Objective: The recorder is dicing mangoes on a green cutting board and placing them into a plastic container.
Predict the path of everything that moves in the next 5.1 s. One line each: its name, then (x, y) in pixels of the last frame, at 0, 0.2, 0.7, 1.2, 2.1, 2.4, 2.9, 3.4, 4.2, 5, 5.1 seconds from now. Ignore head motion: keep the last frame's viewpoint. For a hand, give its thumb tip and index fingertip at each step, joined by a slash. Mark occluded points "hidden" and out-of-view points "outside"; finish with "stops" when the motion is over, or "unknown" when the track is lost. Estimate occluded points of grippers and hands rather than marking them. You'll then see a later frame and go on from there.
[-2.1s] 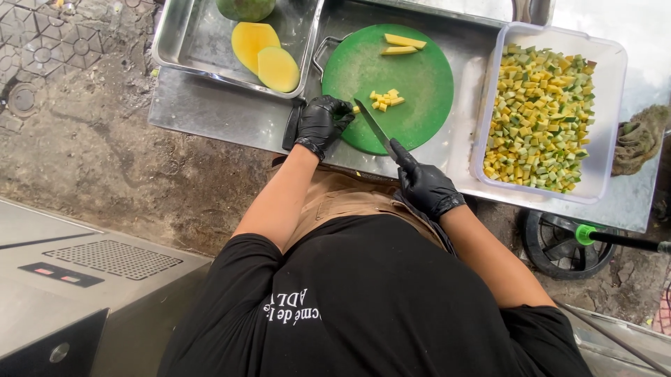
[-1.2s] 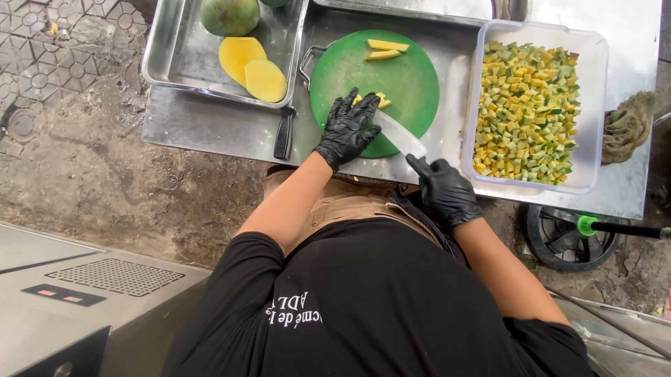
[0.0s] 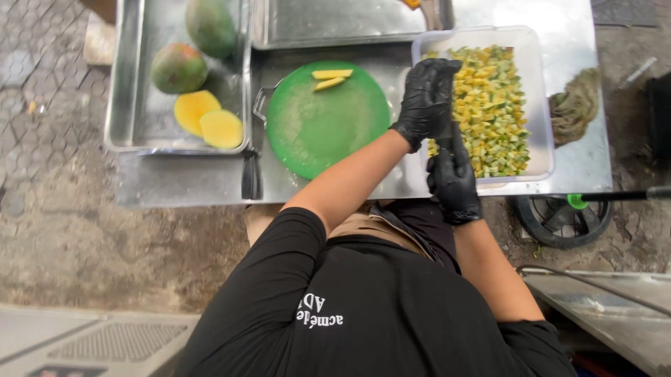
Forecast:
kitchen knife with black handle: (447, 117) (514, 117) (479, 127) (401, 148) (382, 163) (377, 162) (356, 142) (353, 142) (344, 146) (339, 147) (339, 149)
bunch of yellow mango sticks: (331, 79) (331, 79) (339, 79) (328, 117) (329, 114) (328, 113) (328, 115) (326, 117) (326, 115) stops
left hand: (443, 80)/(454, 68) (479, 74)/(488, 60) (333, 89)/(342, 70) (328, 134)/(327, 121) (332, 123)/(328, 108) (334, 121)/(327, 106) (326, 124)/(325, 109) (324, 130)/(316, 104) (318, 129)/(314, 115) (314, 130)/(308, 120) (313, 128)/(308, 119)
right hand: (438, 150)/(448, 123) (505, 154)/(525, 128) (475, 171)/(493, 140) (414, 189)/(416, 158) (400, 200)/(399, 169) (392, 196)/(391, 166) (371, 172)/(364, 140) (371, 173)/(360, 138) (365, 172)/(351, 141) (362, 170)/(348, 138) (359, 173)/(346, 144)

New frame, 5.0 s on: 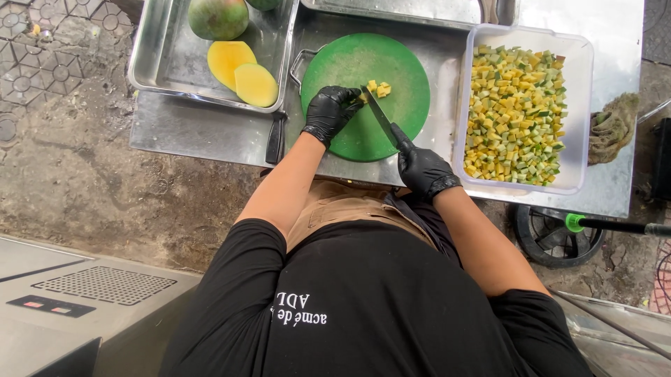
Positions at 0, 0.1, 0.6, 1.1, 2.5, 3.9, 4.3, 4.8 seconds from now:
kitchen knife with black handle: (386, 126) (384, 128) (382, 125) (383, 125) (389, 128) (412, 123) (391, 120) (429, 96)
bunch of yellow mango sticks: (372, 91) (371, 89) (368, 93) (369, 93) (370, 88) (382, 90) (398, 83) (423, 73)
left hand: (360, 104)/(356, 93) (360, 103)/(355, 93) (352, 111)/(350, 96) (354, 111)/(350, 98) (353, 106)/(353, 96) (384, 71)/(375, 43) (397, 91)/(402, 81) (436, 66)/(440, 58)
right hand: (404, 153)/(397, 118) (399, 157)/(392, 124) (402, 155)/(392, 122) (402, 153)/(394, 123) (408, 156)/(398, 123) (407, 151)/(422, 130) (390, 147)/(399, 123) (421, 134)/(430, 107)

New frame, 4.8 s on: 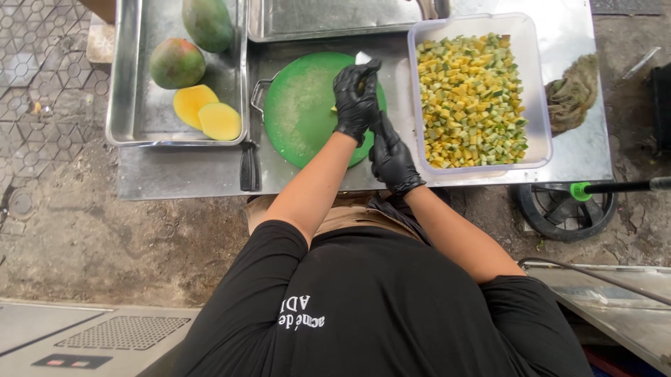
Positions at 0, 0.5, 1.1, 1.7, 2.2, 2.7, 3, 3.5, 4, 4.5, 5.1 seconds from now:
kitchen knife with black handle: (373, 105) (503, 91) (363, 140) (440, 91) (498, 101) (385, 132) (362, 134) (337, 131) (340, 134) (340, 125) (334, 133)
oval mango slice with green skin: (219, 120) (219, 120) (219, 120) (232, 120) (211, 101) (322, 117) (327, 128) stops
left hand: (373, 76)/(374, 68) (440, 38)/(447, 24) (336, 110)/(335, 97) (235, 96)/(186, 82) (209, 95)/(194, 85) (331, 120)/(333, 96) (327, 141)/(322, 123) (333, 148)/(333, 135) (330, 147)/(326, 133) stops
right hand: (375, 141)/(378, 114) (497, 132)/(514, 100) (374, 157)/(375, 138) (453, 132)/(455, 105) (484, 156)/(512, 131) (396, 164)/(400, 135) (381, 160)/(372, 127) (362, 155)/(339, 128) (366, 158)/(347, 130) (361, 147)/(348, 117) (358, 160)/(339, 134)

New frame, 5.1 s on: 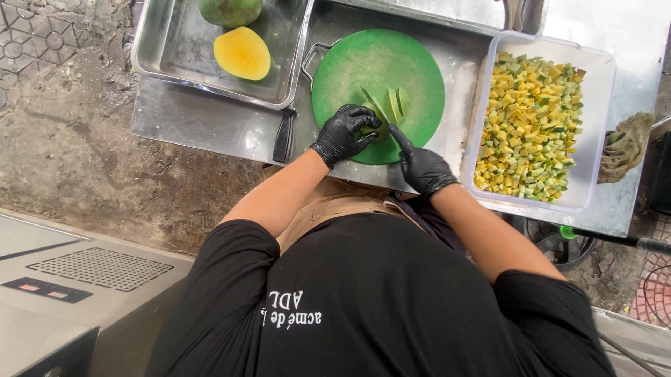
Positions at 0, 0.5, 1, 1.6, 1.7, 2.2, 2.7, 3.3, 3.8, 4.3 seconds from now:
kitchen knife with black handle: (387, 123) (389, 128) (393, 117) (378, 122) (377, 120) (380, 129) (385, 121) (382, 133) (383, 117) (428, 108)
oval mango slice with green skin: (380, 115) (379, 114) (378, 113) (382, 109) (379, 111) (386, 107) (383, 106) (383, 109) (387, 106) (394, 109)
left hand: (374, 137)/(376, 122) (371, 136)/(372, 125) (369, 138)/(373, 124) (368, 139)/(371, 125) (366, 139)/(369, 126) (366, 140)/(368, 127) (365, 137)/(365, 129) (364, 134)/(364, 127) (364, 137)/(363, 128) (394, 136)/(415, 102)
right hand: (404, 157)/(393, 125) (409, 162)/(401, 127) (408, 144)/(403, 110) (392, 153)/(385, 122) (395, 154)/(389, 122) (401, 157)/(391, 126) (402, 149)/(396, 116) (403, 166)/(392, 131) (399, 150)/(393, 118) (432, 149)/(442, 114)

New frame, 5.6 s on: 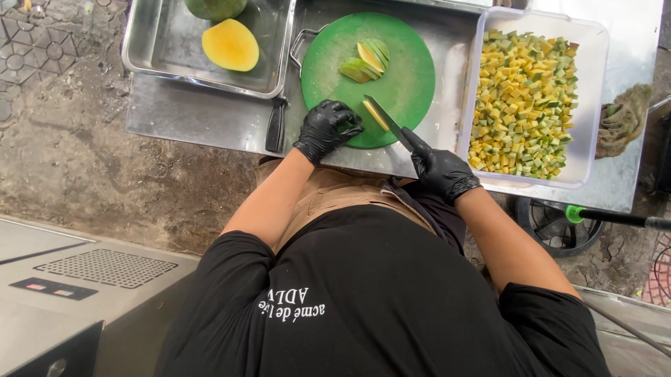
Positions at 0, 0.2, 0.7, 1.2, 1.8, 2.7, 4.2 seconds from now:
kitchen knife with black handle: (393, 127) (391, 128) (395, 133) (404, 139) (403, 133) (394, 133) (392, 134)
thin yellow mango strip: (375, 115) (377, 118) (378, 121) (381, 119) (373, 110) (373, 112) (389, 99)
left hand: (360, 129)/(355, 121) (368, 124)/(364, 103) (376, 130)/(391, 89) (376, 124)/(384, 115) (372, 119)/(370, 103) (369, 127)/(364, 110) (391, 105)/(393, 76)
right hand: (414, 157)/(406, 126) (414, 159)/(403, 127) (415, 163)/(401, 129) (434, 170)/(424, 139) (418, 167)/(413, 138) (410, 171)/(409, 156) (392, 154)/(400, 128)

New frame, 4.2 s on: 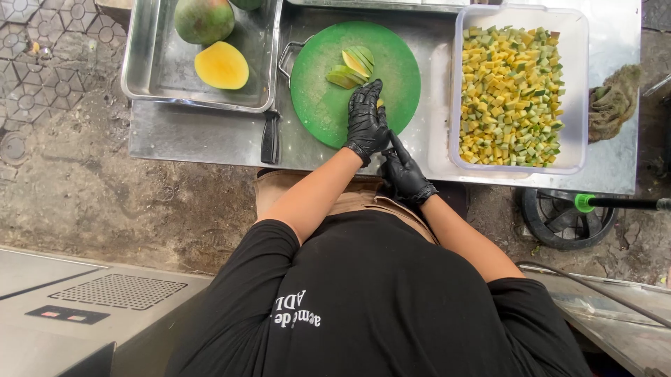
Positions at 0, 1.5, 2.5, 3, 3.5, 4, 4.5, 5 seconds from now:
kitchen knife with black handle: (385, 138) (541, 95) (549, 93) (551, 108) (527, 134) (496, 130) (456, 144) (393, 161)
oval mango slice with green skin: (352, 67) (352, 67) (352, 67) (350, 70) (366, 65) (373, 56) stops
green-skinned mango strip: hidden hidden hidden hidden hidden (364, 88) (346, 80) (338, 84)
green-skinned mango strip: hidden hidden hidden hidden hidden (368, 79) (340, 72) (326, 54)
left hand: (380, 110)/(380, 82) (388, 113)/(402, 108) (475, 129)/(475, 130) (410, 90)/(409, 66) (358, 93)/(353, 68) (363, 90)/(355, 80) (342, 85)/(337, 69) (323, 68)/(318, 58)
right hand: (387, 157)/(392, 132) (539, 130)/(561, 100) (557, 112)/(552, 106) (556, 136)/(562, 113) (520, 179)/(535, 152) (491, 178)/(504, 153) (461, 188)/(469, 164) (411, 188)/(405, 155)

